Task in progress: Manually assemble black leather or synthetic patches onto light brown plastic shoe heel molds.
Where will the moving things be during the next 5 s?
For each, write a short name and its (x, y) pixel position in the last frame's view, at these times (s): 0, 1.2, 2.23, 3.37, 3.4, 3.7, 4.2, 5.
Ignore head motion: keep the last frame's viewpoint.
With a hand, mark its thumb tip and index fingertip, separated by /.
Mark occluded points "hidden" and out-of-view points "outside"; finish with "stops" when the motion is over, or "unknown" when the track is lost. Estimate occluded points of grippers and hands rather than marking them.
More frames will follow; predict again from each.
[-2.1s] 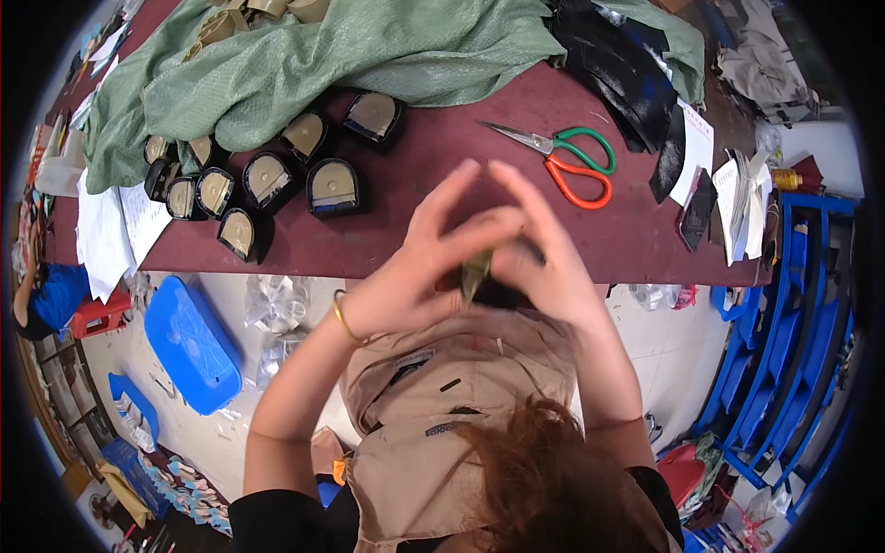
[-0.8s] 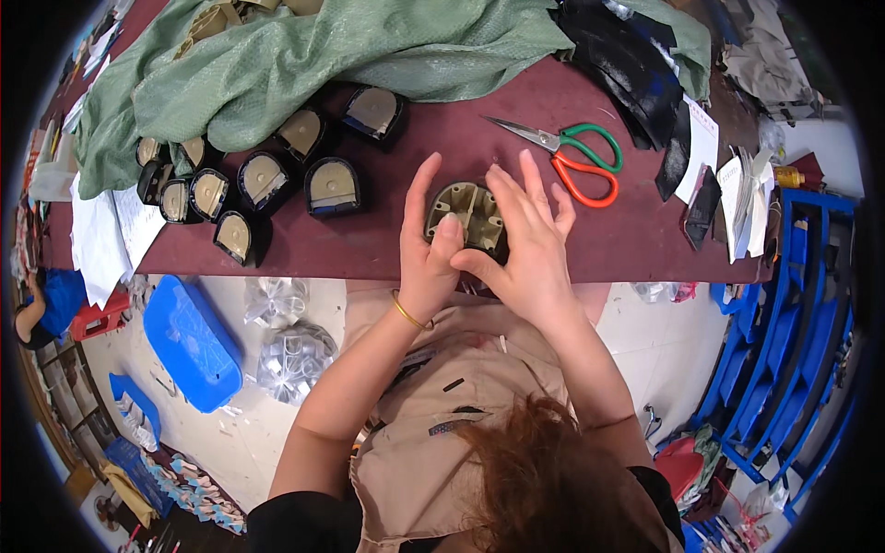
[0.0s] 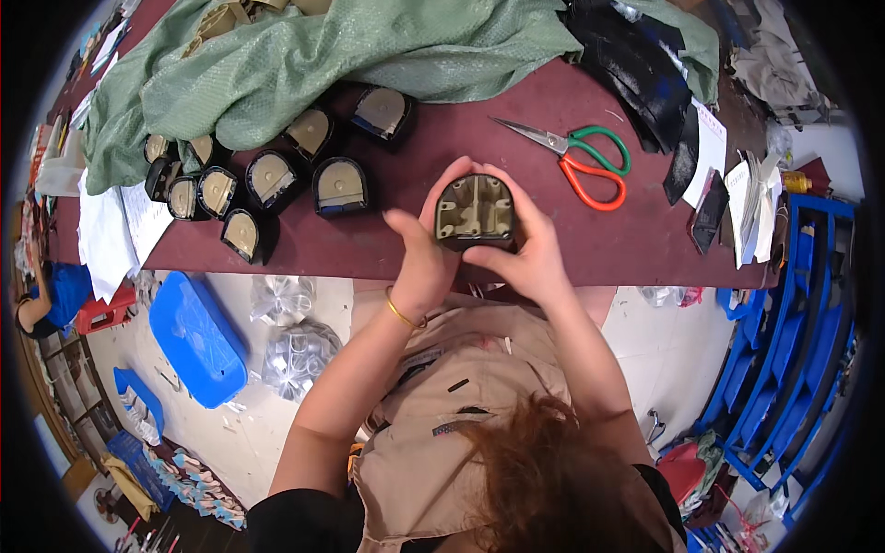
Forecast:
black-wrapped tan heel mold: (474, 212) (465, 202) (472, 208) (487, 198) (488, 198) (482, 200) (489, 202) (513, 207)
left hand: (402, 196)/(462, 162) (440, 191)/(462, 161) (482, 206)/(475, 164) (468, 173)/(468, 165) (469, 176)/(469, 166) (462, 220)/(454, 161) (489, 235)/(476, 167) (451, 222)/(444, 210)
right hand: (461, 256)/(489, 168) (471, 219)/(471, 158) (494, 176)/(482, 157) (484, 226)/(505, 164) (484, 226)/(505, 164) (494, 225)/(507, 159) (519, 197)/(505, 171) (485, 222)/(517, 168)

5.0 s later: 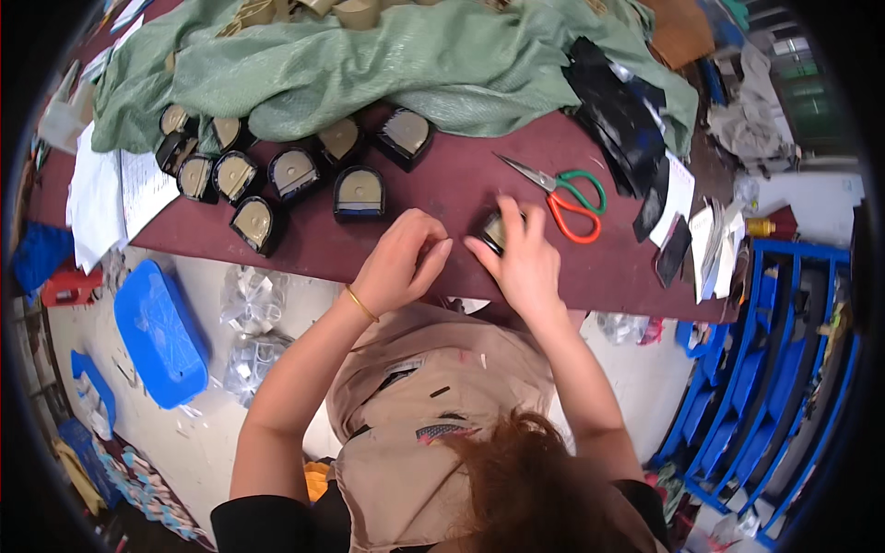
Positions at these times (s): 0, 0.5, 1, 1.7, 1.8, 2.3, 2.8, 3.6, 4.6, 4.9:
black-wrapped tan heel mold: (498, 231) (402, 157) stops
tan plastic heel mold: hidden hidden hidden hidden hidden outside (476, 219) (450, 246) (437, 257) (459, 282)
black leather patch: hidden hidden (648, 134) (648, 238) (633, 238) (612, 253) (511, 277) (506, 298) (477, 298) (480, 314)
left hand: (443, 239)/(439, 228) (410, 237)/(409, 240) (413, 228)/(413, 226) (494, 247)/(492, 235) (407, 8)/(404, 8) outside (425, 188)/(474, 175) (409, 234)/(426, 195) (412, 257)/(392, 193) (405, 265)/(451, 228)
right hand: (470, 243)/(503, 198) (593, 145)/(595, 142) (666, 128)/(660, 126) (704, 197)/(693, 200) (700, 210)/(692, 187) (659, 230)/(643, 204) (532, 264)/(533, 208) (515, 294)/(520, 274) (498, 303)/(513, 283) (488, 308)/(501, 286)

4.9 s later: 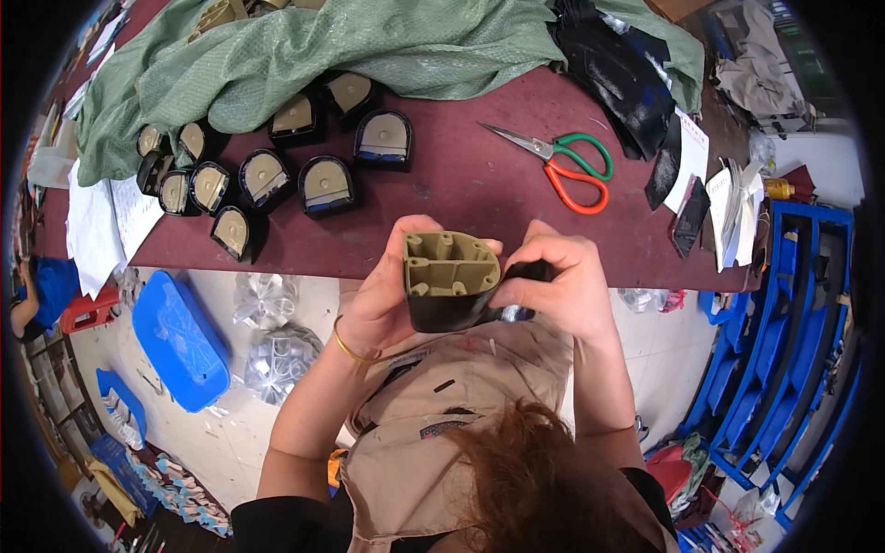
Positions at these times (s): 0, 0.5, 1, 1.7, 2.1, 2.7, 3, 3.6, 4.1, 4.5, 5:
tan plastic heel mold: (451, 274) (462, 233) (456, 206) (437, 194) (414, 163) (400, 127) (411, 138) (452, 192) (422, 194) (423, 226) (440, 257)
black leather patch: (477, 307) (495, 259) (403, 296) (394, 296) (386, 276) (412, 240) (394, 234) (429, 276) (474, 248) (470, 258) (455, 302)
left hand: (386, 260)/(441, 211) (449, 251)/(442, 194) (445, 222)/(436, 163) (434, 219)/(410, 160) (418, 195)/(382, 135) (358, 170)/(364, 123) (364, 175)/(386, 114) (427, 224)/(429, 140) (421, 230)/(400, 156) (386, 258)/(431, 184) (355, 203)/(463, 173)
right hand: (488, 299)/(503, 273) (510, 250)/(519, 264) (484, 242)/(475, 274) (436, 269)/(428, 272) (487, 263)/(471, 259) (449, 361)/(509, 256) (425, 381)/(414, 342) (477, 245)/(517, 168) (510, 260)/(516, 250) (515, 242)/(523, 237) (475, 290)/(495, 272)

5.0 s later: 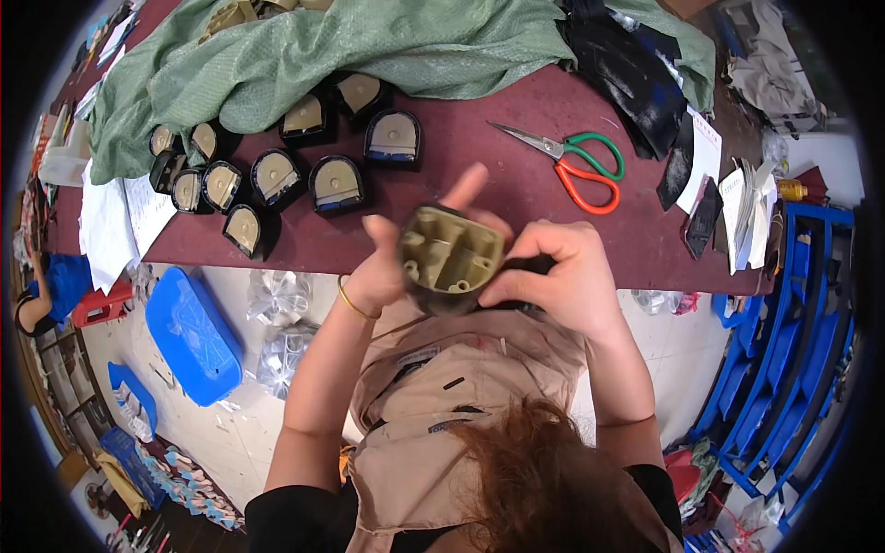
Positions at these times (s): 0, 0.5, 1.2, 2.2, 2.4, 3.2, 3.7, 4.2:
tan plastic heel mold: (449, 256) (457, 244) (487, 255) (464, 210) (458, 210) (473, 206) (464, 213) (453, 193)
black leather patch: (463, 300) (482, 270) (496, 252) (479, 239) (459, 243) (476, 240) (490, 223) (459, 223)
left hand: (364, 201)/(473, 172) (459, 268)/(465, 162) (474, 277)/(498, 226) (460, 201)/(459, 175) (429, 194)/(467, 185) (440, 184)/(471, 167) (477, 231)/(442, 165) (430, 183)/(441, 154)
right hand: (483, 289)/(503, 271) (498, 258)/(505, 245) (487, 273)/(520, 189) (447, 249)/(479, 169) (495, 261)/(473, 156) (464, 250)/(484, 162) (472, 243)/(469, 178) (473, 190)/(463, 155)

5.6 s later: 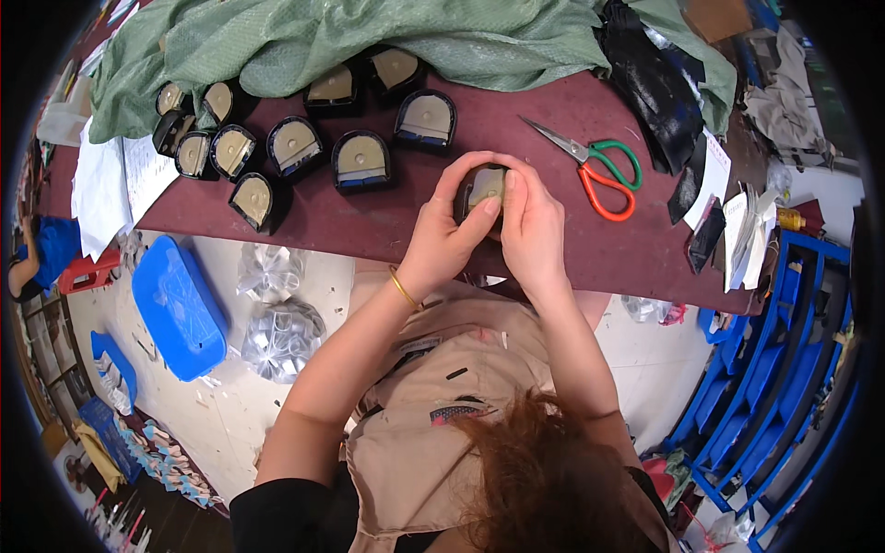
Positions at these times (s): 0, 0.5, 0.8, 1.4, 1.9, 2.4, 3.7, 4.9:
tan plastic heel mold: (484, 198) (493, 214) (501, 234) (501, 200) (503, 201) (510, 206) (505, 212) (472, 95)
black leather patch: (465, 202) (500, 241) (495, 254) (495, 224) (500, 223) (504, 228) (512, 179) (466, 116)
left hand: (490, 204)/(487, 156) (504, 213)/(505, 155) (501, 215)/(486, 152) (489, 169)/(490, 161) (480, 222)/(462, 167) (503, 238)/(500, 172) (495, 248)/(479, 165) (464, 222)/(456, 179)
right hand: (514, 170)/(495, 158) (509, 179)/(511, 185) (505, 204)/(494, 176) (497, 228)/(524, 181) (523, 229)/(532, 178) (534, 198)/(515, 175) (558, 179)/(485, 200) (656, 98)/(658, 96)

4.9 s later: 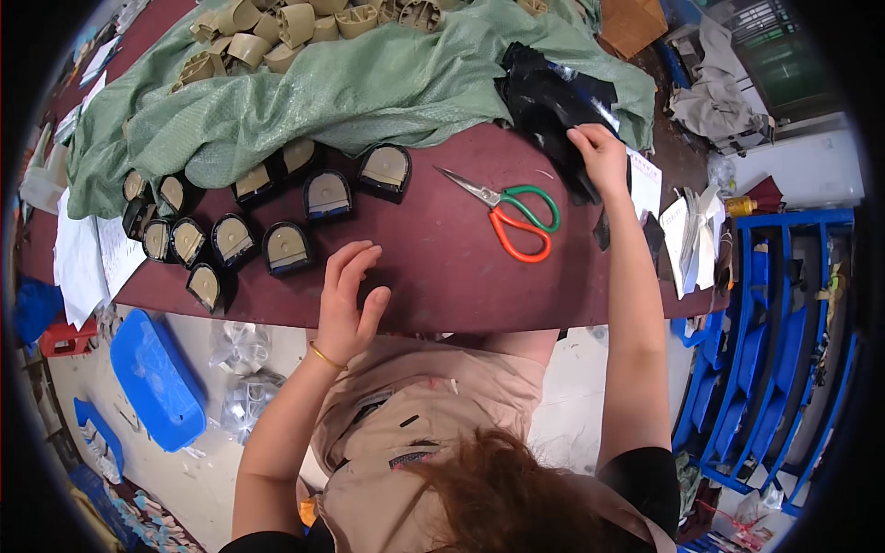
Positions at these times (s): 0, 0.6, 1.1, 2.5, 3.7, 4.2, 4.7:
tan plastic heel mold: hidden hidden (292, 24) (402, 331) (382, 328) (401, 350) (397, 364)
black leather patch: (570, 149) (470, 218) (472, 186) (472, 392) (424, 370) (416, 380) (407, 397)
left hand: (388, 287)/(377, 250) (471, 268)/(470, 280) (282, 21)/(276, 6) (352, 305)/(392, 274) (338, 328)/(348, 272) (322, 338)/(401, 297) (322, 351)/(441, 320)
right hand: (572, 132)/(575, 129) (501, 174)/(495, 168) (486, 156)/(475, 148) (462, 379)/(466, 360) (446, 371)/(455, 352) (438, 376)/(448, 355) (435, 377)/(444, 355)

